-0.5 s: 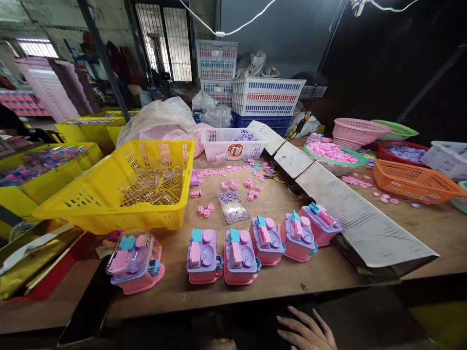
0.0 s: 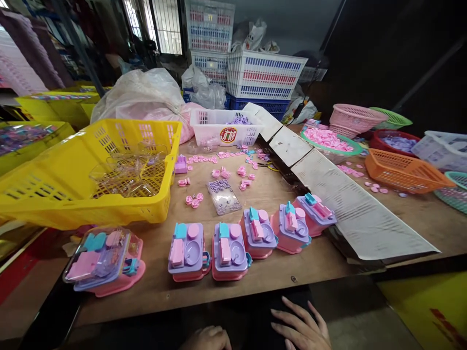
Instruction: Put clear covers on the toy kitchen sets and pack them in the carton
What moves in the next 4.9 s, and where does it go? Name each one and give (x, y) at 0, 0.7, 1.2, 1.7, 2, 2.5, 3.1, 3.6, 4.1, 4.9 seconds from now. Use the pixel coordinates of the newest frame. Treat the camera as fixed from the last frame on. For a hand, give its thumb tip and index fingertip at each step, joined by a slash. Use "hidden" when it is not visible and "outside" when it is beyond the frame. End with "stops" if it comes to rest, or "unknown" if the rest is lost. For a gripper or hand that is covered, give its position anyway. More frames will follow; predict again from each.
pink and purple toy kitchen set: (188, 251) (189, 246) (186, 239) (184, 235) (186, 232) stops
pink and purple toy kitchen set: (230, 251) (230, 251) (226, 243) (221, 243) (223, 242) stops
pink and purple toy kitchen set: (259, 232) (259, 232) (254, 225) (247, 223) stops
right hand: (288, 333)/(272, 326) (236, 273)/(251, 233) (217, 264)/(236, 226) (219, 266)/(228, 235) (221, 262)/(228, 235) (221, 262)/(228, 235) (227, 259)/(230, 241) (226, 259)/(230, 241) (224, 257)/(229, 235) (226, 256)/(231, 234)

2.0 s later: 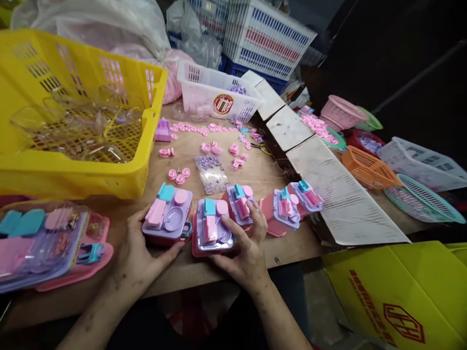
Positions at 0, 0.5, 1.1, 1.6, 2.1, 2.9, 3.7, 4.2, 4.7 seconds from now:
pink and purple toy kitchen set: (168, 214) (171, 211) (171, 212) (172, 213) (175, 212) (172, 212) (174, 219) (180, 221) (185, 223)
right hand: (210, 248)/(222, 221) (210, 248)/(221, 221) (217, 244)/(224, 227) (216, 245)/(224, 228) (214, 243)/(225, 221) (216, 243)/(226, 220) (252, 241)/(261, 221) (179, 115)/(178, 112) (181, 91)/(195, 93)

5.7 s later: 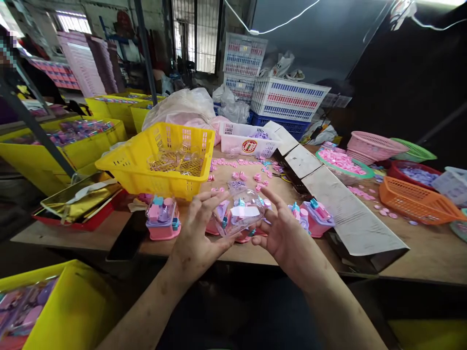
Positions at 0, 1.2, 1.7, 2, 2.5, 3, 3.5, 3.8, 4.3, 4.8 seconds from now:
pink and purple toy kitchen set: (217, 220) (217, 220) (217, 220) (217, 220) (218, 208) (211, 215) (205, 222) (208, 222) stops
clear plastic cover: (242, 213) (241, 217) (249, 214) (261, 218) (286, 223) (264, 221) (211, 218) stops
left hand: (241, 231)/(230, 196) (217, 229)/(228, 231) (232, 236)/(239, 234) (215, 225)/(205, 197) (218, 226)/(209, 193) (225, 241)/(212, 197) (224, 248)/(212, 208) (225, 249)/(211, 208) (224, 246)/(210, 207) (223, 245)/(211, 211)
right hand: (270, 207)/(259, 193) (234, 243)/(256, 194) (251, 220)/(260, 190) (277, 210)/(268, 193) (295, 210)/(253, 200) (272, 217)/(258, 193) (207, 225)/(200, 200) (207, 224)/(199, 202) (207, 223)/(203, 204) (206, 218)/(206, 200)

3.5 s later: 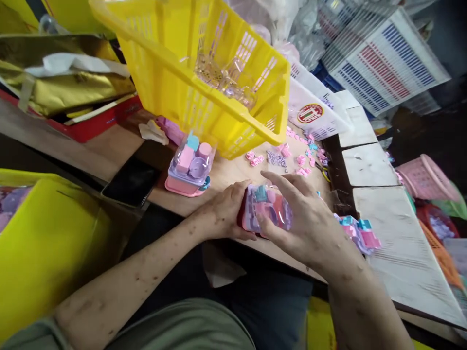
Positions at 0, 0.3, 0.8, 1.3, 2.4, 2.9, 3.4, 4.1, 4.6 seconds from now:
clear plastic cover: (270, 208) (263, 204) (260, 202) (267, 202) (259, 204) (261, 205) (263, 209) (267, 209) (263, 210)
left hand: (255, 238)/(258, 185) (255, 240)/(256, 184) (260, 241)/(258, 183) (260, 239)/(256, 189) (261, 239)/(258, 192) (262, 241)/(258, 195) (261, 242)/(258, 193) (263, 243)/(258, 191) (265, 246)/(258, 194)
right hand: (259, 214)/(260, 174) (255, 210)/(252, 174) (254, 208)/(253, 176) (257, 202)/(262, 174) (255, 205)/(251, 184) (259, 208)/(252, 191) (253, 198)/(258, 190) (255, 200)/(258, 185) (252, 201)/(252, 189)

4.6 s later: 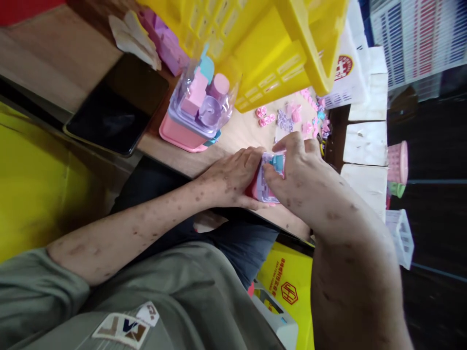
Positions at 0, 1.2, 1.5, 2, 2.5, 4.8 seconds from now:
pink and purple toy kitchen set: (269, 177) (272, 179) (271, 178) (271, 178) (267, 177) (260, 182)
clear plastic cover: (275, 175) (285, 178) (281, 176) (278, 175) (275, 175) (263, 180)
left hand: (267, 208)/(270, 157) (264, 207)/(269, 159) (265, 207)/(270, 156) (266, 207)/(269, 161) (263, 206)/(269, 161) (245, 188)/(263, 149)
right hand: (266, 164)/(266, 150) (317, 159)/(302, 140) (264, 181)/(280, 140) (268, 178)/(274, 147) (267, 177)/(270, 148) outside

